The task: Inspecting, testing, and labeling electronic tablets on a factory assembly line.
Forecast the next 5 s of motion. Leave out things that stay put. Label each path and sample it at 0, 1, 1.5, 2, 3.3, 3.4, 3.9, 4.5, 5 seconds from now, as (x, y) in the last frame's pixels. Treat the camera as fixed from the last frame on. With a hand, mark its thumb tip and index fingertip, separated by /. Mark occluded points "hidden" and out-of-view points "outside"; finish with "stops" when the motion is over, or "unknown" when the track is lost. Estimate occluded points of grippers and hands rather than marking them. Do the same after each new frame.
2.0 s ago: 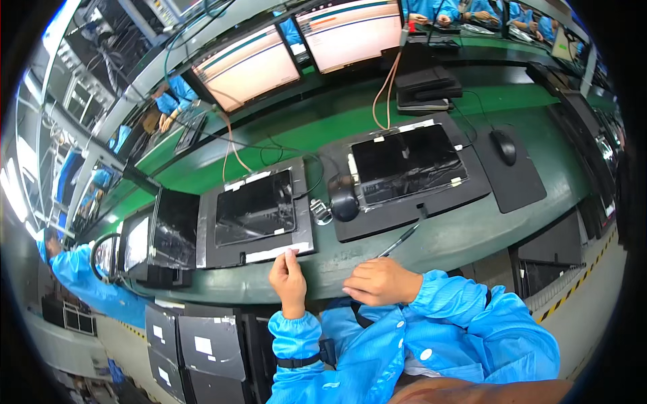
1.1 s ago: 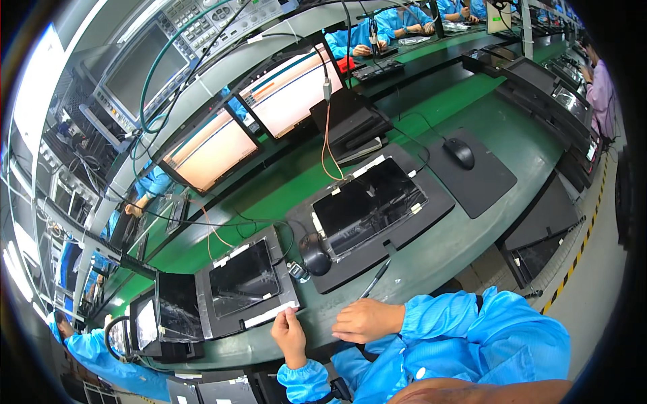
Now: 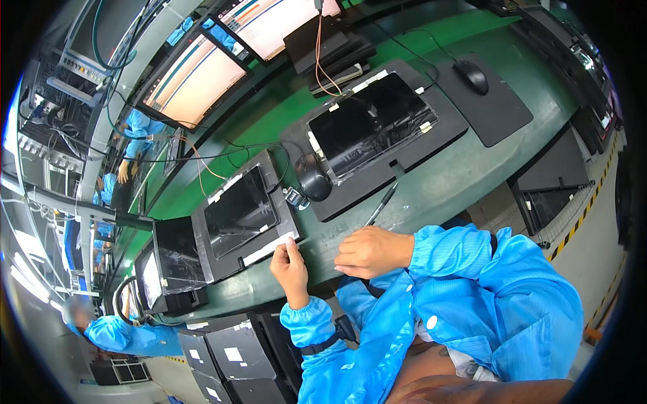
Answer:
black tablet with grey back: (370, 123) (370, 123) (370, 123) (373, 125) (307, 267) (308, 266) (277, 389) (268, 400) (268, 400)
black pen: (381, 205) (381, 205) (381, 205) hidden (375, 291) (372, 292) (377, 209) (375, 197) (375, 197)
stack of foam trays with tablets: (248, 364) (248, 364) (248, 364) (248, 364) (248, 364) (248, 364) (248, 364) (248, 364) (238, 398)
black cable with silver plug: (433, 71) (433, 71) (425, 80) (418, 90) (437, 81) stops
left hand: (289, 238)/(298, 251) (296, 234)/(301, 245) (371, 212)/(358, 193) (414, 152)/(382, 113) (295, 293)/(291, 279) (296, 291)/(292, 278) outside/(255, 398) (305, 394)/(304, 382) (309, 373)/(321, 357)
right hand: (342, 268)/(350, 262) (344, 267)/(346, 262) (421, 92)/(414, 80) (422, 98)/(420, 92) (351, 300)/(340, 296) (351, 301)/(339, 297) (393, 201)/(380, 191) (334, 330)/(327, 324) (331, 341)/(309, 339)

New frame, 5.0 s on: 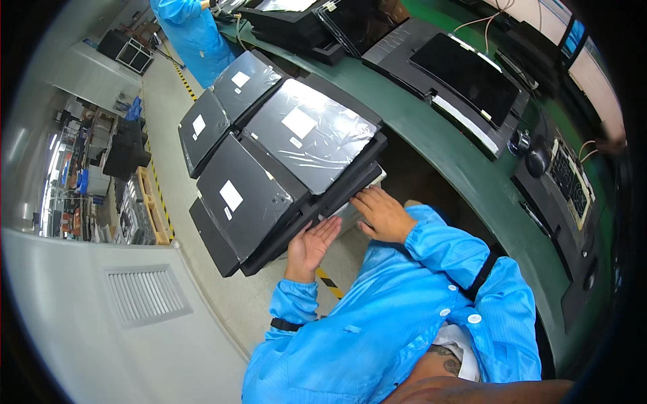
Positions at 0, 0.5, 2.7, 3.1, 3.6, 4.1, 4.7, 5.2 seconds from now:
black foam sheet: hidden hidden (521, 361) (502, 389) (436, 176) (325, 174) hidden hidden
black foam tray: hidden hidden (611, 226) (611, 226) (611, 226) (611, 226) (605, 213) (607, 208)
black tablet in protective film: hidden hidden (614, 217) (614, 217) hidden hidden (601, 195) (601, 182)
stack of foam trays with tablets: (283, 174) (297, 158) hidden (262, 115) stops
left hand: (308, 218)/(328, 218) (300, 213)/(314, 202) (484, 296)/(489, 289) (487, 279)/(499, 266) (285, 202)/(285, 185) (293, 184)/(277, 175) (496, 219)/(501, 215) (492, 217)/(496, 213)
right hand: (363, 223)/(355, 199) (350, 220)/(346, 192) (517, 378)/(507, 383) outside (463, 199)/(471, 182) (453, 252)/(445, 229) unknown

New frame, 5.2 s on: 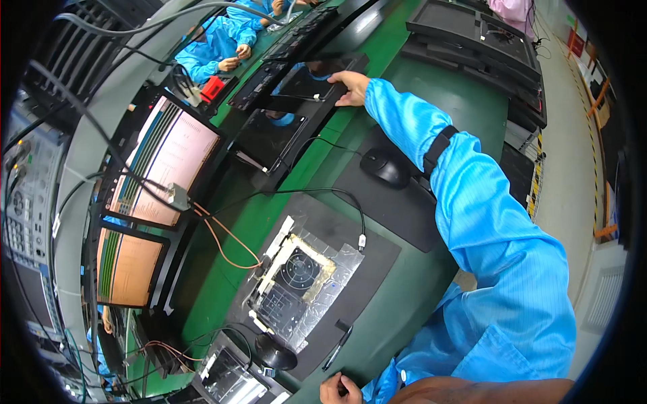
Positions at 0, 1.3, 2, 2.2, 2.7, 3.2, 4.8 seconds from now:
black foam tray: (295, 113) (448, 122) stops
black tablet in protective film: (271, 136) (415, 93) (415, 93) (409, 89) (408, 80) (305, 393) (320, 306)
black tablet in protective film: (311, 83) (490, 120) stops
black cable with silver plug: (357, 207) (357, 207) (357, 207) (357, 207) (357, 207) (357, 236) hidden
left hand: (343, 378)/(339, 373) (346, 372)/(344, 371) (343, 373)/(340, 372) (342, 373)/(341, 371) (340, 372)/(340, 359) (301, 389)/(294, 373) (355, 372)/(326, 355)
right hand: (330, 82)/(337, 86) (396, 195)/(392, 170) (372, 162)/(369, 140) (392, 113)/(397, 89) (421, 83)/(423, 78) (371, 260)/(351, 247) (360, 238)/(348, 241)

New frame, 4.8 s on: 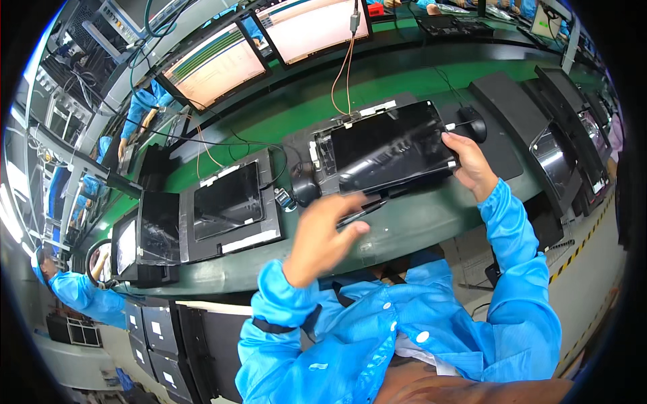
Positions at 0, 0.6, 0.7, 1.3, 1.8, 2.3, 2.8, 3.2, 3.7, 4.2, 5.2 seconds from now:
black tablet in protective film: (392, 147) (369, 141) (367, 141) (369, 145) (377, 139) (381, 144) (380, 143) stops
left hand: (371, 229)/(358, 199) (351, 188)/(327, 155) (348, 186)/(327, 155) (363, 177)/(334, 140) (383, 166)/(362, 120) (383, 171)/(368, 123) (394, 161)/(372, 117) (394, 161)/(370, 117) (408, 185)/(387, 141) (406, 160)/(381, 133) (397, 146)/(377, 120)
right hand: (441, 135)/(430, 135) (415, 166)/(417, 138) (414, 162)/(416, 137) (385, 104)/(380, 100) (384, 110)/(379, 108) (381, 113)/(379, 108) (380, 110)/(381, 108) (382, 114)/(378, 108) (382, 110)/(380, 107) (382, 113)/(381, 109) (389, 105)/(386, 104)

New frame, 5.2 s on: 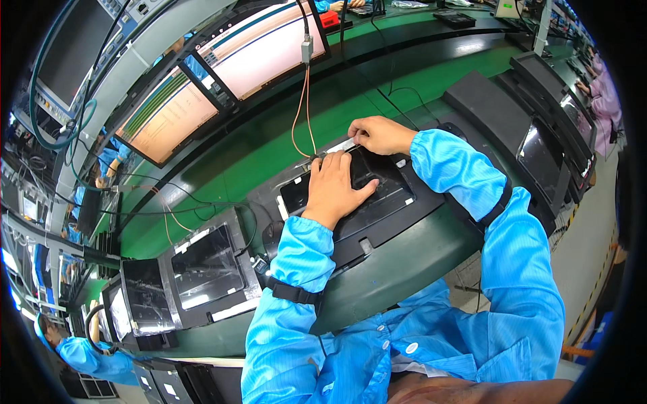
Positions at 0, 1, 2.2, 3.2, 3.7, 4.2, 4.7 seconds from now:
black cable with silver plug: (253, 234) (253, 234) (253, 234) (253, 234) (253, 234) (246, 233) (239, 233)
left hand: (373, 184)/(347, 158) (336, 190)/(317, 176) (338, 203)/(314, 176) (338, 253)/(303, 209) (331, 244)/(299, 209) (275, 254)/(249, 234) (236, 291)/(201, 270)
right hand: (358, 137)/(355, 134) (317, 159)/(314, 151) (316, 166)/(312, 161) (406, 212)/(402, 177) (405, 202)/(398, 175) (328, 223)/(320, 203) (244, 239)/(247, 227)

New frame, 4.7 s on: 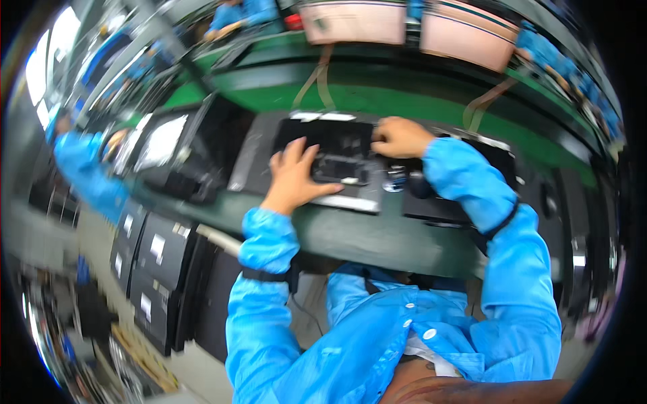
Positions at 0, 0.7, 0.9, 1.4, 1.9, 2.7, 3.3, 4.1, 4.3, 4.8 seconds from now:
black tablet with grey back: (323, 151) (223, 231) (246, 287) stops
black tablet in protective film: (580, 263) (580, 263) (580, 263) (580, 263) (580, 263) (580, 258) (291, 231) (276, 213) (286, 208) (289, 212)
black cable with silver plug: (376, 141) (396, 147) (396, 147) (396, 147) hidden hidden (402, 142) (361, 199) (347, 203) (346, 206)
left hand: (335, 187)/(312, 147) (207, 263)/(205, 248) (221, 294)/(229, 285) (220, 290)/(226, 285) (223, 278)/(228, 278) (416, 247)/(424, 258) (281, 258)/(289, 240) (273, 237)/(279, 224) (276, 235)/(280, 221) (280, 237)/(282, 222)
right hand: (378, 149)/(382, 142) (415, 144)/(419, 126) (406, 175)/(416, 152) unknown

